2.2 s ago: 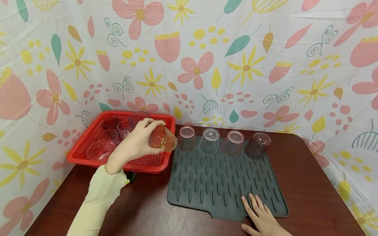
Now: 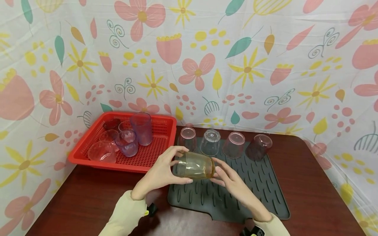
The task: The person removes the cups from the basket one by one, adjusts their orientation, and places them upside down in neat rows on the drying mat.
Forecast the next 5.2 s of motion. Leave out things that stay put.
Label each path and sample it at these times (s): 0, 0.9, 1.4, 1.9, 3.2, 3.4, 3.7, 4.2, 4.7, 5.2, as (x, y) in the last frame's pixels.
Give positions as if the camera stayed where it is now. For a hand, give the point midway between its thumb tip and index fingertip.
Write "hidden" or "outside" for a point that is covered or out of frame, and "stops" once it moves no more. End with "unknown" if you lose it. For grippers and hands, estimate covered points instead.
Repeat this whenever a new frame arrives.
yellow translucent cup: (194, 165) (200, 173) (201, 170) (201, 166) (192, 161) (190, 160) (188, 159) stops
left hand: (196, 166) (200, 176) (186, 168) (169, 167) (168, 170) stops
right hand: (219, 163) (217, 163) (218, 160) (212, 156) (196, 152) (194, 152) (191, 151) (189, 150) (190, 149) (200, 158)

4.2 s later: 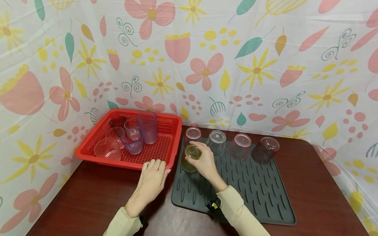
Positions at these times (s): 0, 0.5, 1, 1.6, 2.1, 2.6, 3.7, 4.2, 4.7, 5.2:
left hand: (173, 169) (173, 169) (172, 169) (172, 170) (173, 171) (173, 170) (133, 141) (119, 145) stops
right hand: (194, 150) (195, 150) (205, 159) (224, 180) (236, 197) (244, 216) unknown

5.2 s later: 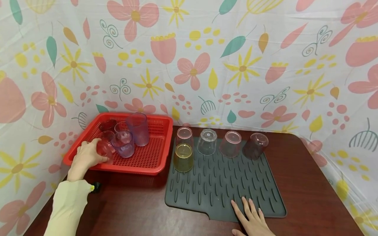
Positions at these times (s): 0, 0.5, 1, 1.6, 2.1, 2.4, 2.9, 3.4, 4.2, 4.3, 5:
large pink translucent cup: (102, 152) (104, 151) (104, 149) (106, 147) (116, 148) (122, 150) (129, 150) (134, 151) (146, 154) (149, 155) (159, 160)
left hand: (110, 150) (113, 147) (113, 146) (114, 145) (121, 145) (127, 147) (133, 148) (138, 149) (149, 154) (150, 155) (159, 160)

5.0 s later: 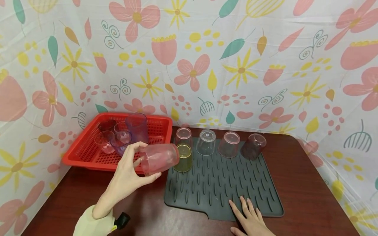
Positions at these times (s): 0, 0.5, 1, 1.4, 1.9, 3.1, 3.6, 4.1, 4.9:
large pink translucent cup: (159, 159) (166, 163) (176, 169) (186, 174) (192, 178) (210, 170) (213, 166) (211, 164) (206, 160)
left hand: (159, 159) (164, 164) (174, 169) (183, 175) (190, 179) (167, 164) (165, 169) stops
right hand: (235, 214) (236, 211) (225, 189) (214, 170) (209, 168) (224, 160) (222, 157) (218, 156) (212, 152)

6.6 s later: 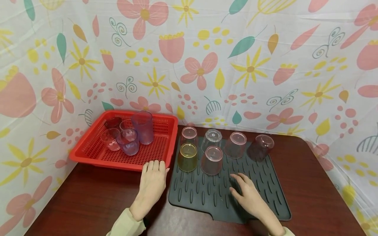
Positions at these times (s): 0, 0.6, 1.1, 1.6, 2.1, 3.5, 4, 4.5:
left hand: (171, 168) (171, 167) (171, 168) (172, 168) (160, 155) (139, 138) stops
right hand: (236, 181) (239, 202) (241, 204) (241, 204) unknown

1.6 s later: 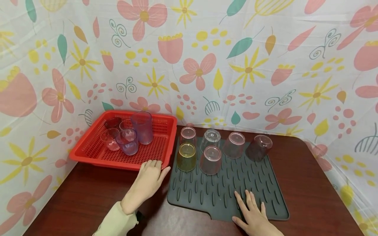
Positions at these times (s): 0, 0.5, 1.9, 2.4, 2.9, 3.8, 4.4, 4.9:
left hand: (171, 168) (159, 155) (138, 138) (139, 142) (138, 139) (137, 137) (139, 136) (141, 136)

